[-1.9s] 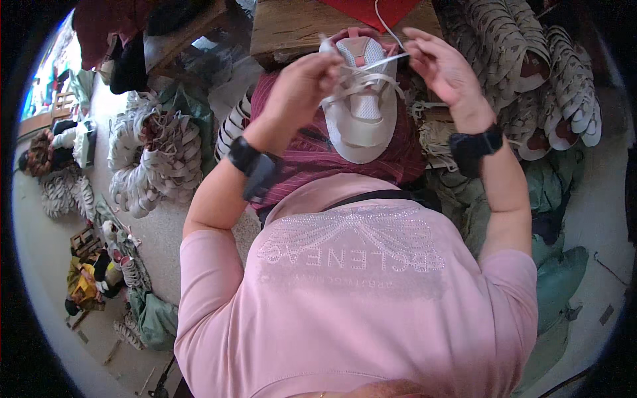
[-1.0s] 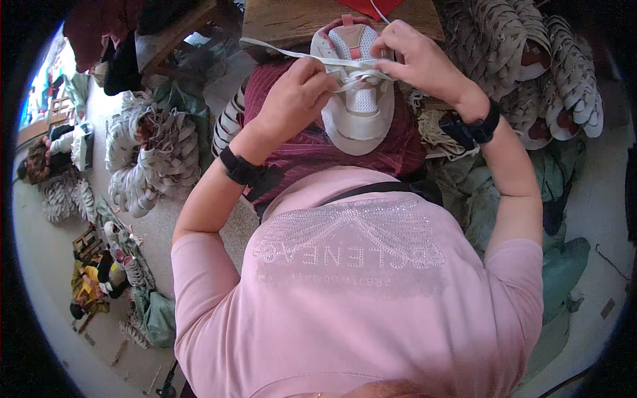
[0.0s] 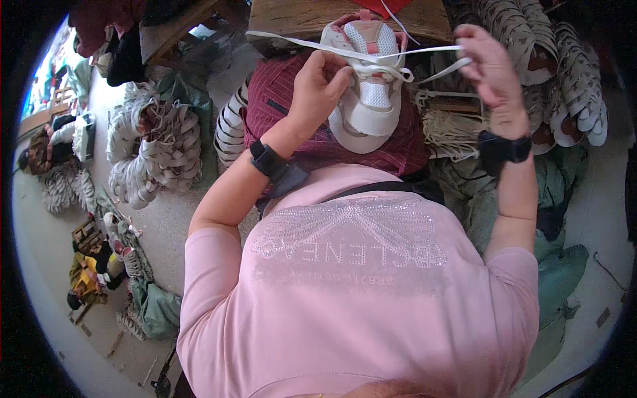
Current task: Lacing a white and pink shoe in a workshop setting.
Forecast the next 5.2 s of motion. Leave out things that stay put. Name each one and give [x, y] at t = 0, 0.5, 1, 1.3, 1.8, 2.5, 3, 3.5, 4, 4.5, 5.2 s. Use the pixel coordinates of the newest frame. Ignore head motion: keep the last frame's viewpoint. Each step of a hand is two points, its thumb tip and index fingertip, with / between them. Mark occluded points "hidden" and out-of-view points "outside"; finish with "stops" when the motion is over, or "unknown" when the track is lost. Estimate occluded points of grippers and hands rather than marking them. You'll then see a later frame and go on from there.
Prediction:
left hand: [351, 70]/[346, 66] [343, 62]/[336, 53] [275, 35]/[272, 29] [298, 47]/[297, 41] [301, 56]/[294, 68] [252, 36]/[267, 39] [244, 38]/[259, 32] [173, 77]/[178, 67] [161, 83]/[170, 75] [317, 49]/[324, 37] [336, 60]/[338, 72]
right hand: [462, 42]/[456, 36] [402, 83]/[405, 72] [411, 65]/[401, 57] [403, 55]/[401, 44] [387, 52]/[387, 51] [405, 55]/[400, 71] [405, 46]/[405, 45] [456, 87]/[453, 87] [513, 127]/[511, 122] [413, 67]/[407, 65] [399, 64]/[396, 51]

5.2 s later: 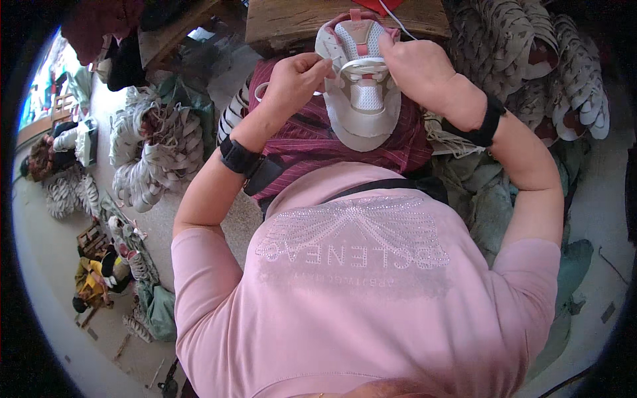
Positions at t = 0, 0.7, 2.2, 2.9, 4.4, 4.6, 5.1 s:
white shoelace: [362, 66] [367, 67] [373, 67] [364, 69] [351, 71] [352, 73] [362, 71]
left hand: [329, 61]/[333, 72] [345, 60]/[331, 61] [372, 39]/[367, 36] [334, 31]/[348, 39] [321, 39]/[320, 47] [321, 38]/[322, 46] [321, 39]/[329, 41]
right hand: [394, 60]/[389, 47] [399, 56]/[390, 39] [383, 45]/[387, 50] [385, 42]/[383, 37] [361, 46]/[354, 34] [358, 47]/[350, 36] [372, 45]/[368, 35]

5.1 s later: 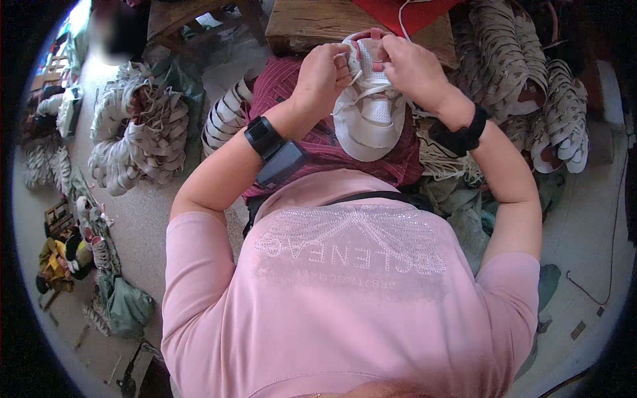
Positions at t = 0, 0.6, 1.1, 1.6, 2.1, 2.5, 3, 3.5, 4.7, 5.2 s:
white and pink sneaker: [370, 98] [370, 110] [369, 109] [368, 108] [369, 108] [369, 108] [371, 99] [369, 101] [378, 89] [381, 90]
white shoelace: [372, 86] hidden hidden hidden hidden hidden [384, 79] [377, 88] [384, 85] [387, 88]
left hand: [341, 48]/[348, 52] [339, 48]/[347, 53] [334, 47]/[349, 45] [333, 44]/[349, 40] [331, 45]/[347, 41] [337, 46]/[348, 41] [370, 62]/[364, 55] [371, 72]/[367, 61] [355, 73]/[358, 68] [360, 78]/[358, 71]
right hand: [387, 64]/[385, 54] [371, 58]/[368, 50] [370, 62]/[367, 53] [377, 48]/[372, 37] [373, 48]/[366, 40] [382, 62]/[385, 50] [396, 64]/[401, 56] [388, 66]/[385, 60] [361, 139]/[356, 129] [364, 136]/[358, 128]

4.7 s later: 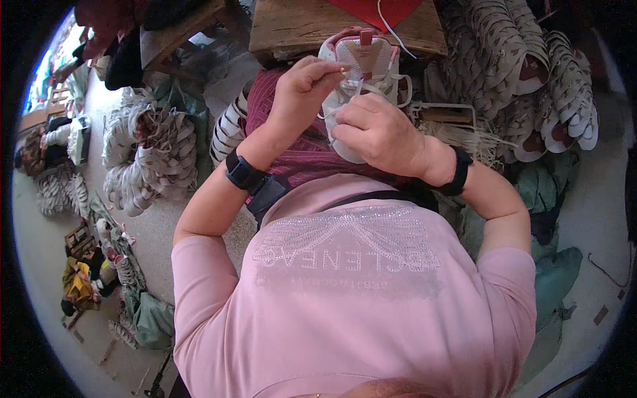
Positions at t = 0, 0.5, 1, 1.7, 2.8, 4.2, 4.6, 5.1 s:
white shoelace: [368, 85] [373, 87] [373, 85] [376, 86] [372, 85] [366, 72] stops
left hand: [339, 77]/[341, 71] [344, 81]/[342, 74] [345, 77]/[343, 67] [355, 80]/[351, 70] [358, 65]/[355, 50] [190, 57]/[183, 66] [186, 64]/[181, 73] [205, 58]/[213, 59]
right hand: [352, 143]/[345, 134] [355, 139]/[348, 132] [357, 140]/[349, 131] [357, 139]/[350, 130] [381, 68]/[384, 60] [551, 87]/[549, 87] [551, 101]/[551, 98] [491, 72]/[487, 71]

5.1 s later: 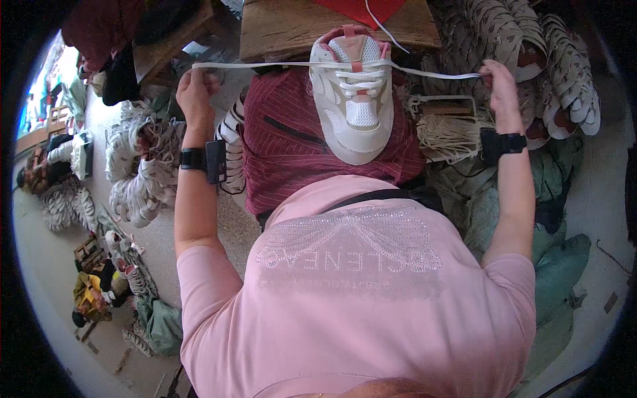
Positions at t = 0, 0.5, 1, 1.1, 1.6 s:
left hand: [198, 68]/[206, 68] [208, 65]/[215, 55] [193, 83]/[199, 74] [197, 85]/[202, 79] [204, 84]/[202, 79]
right hand: [488, 60]/[484, 60] [382, 61]/[382, 50] [403, 74]/[399, 71] [414, 79]/[410, 75] [475, 91]/[472, 86]

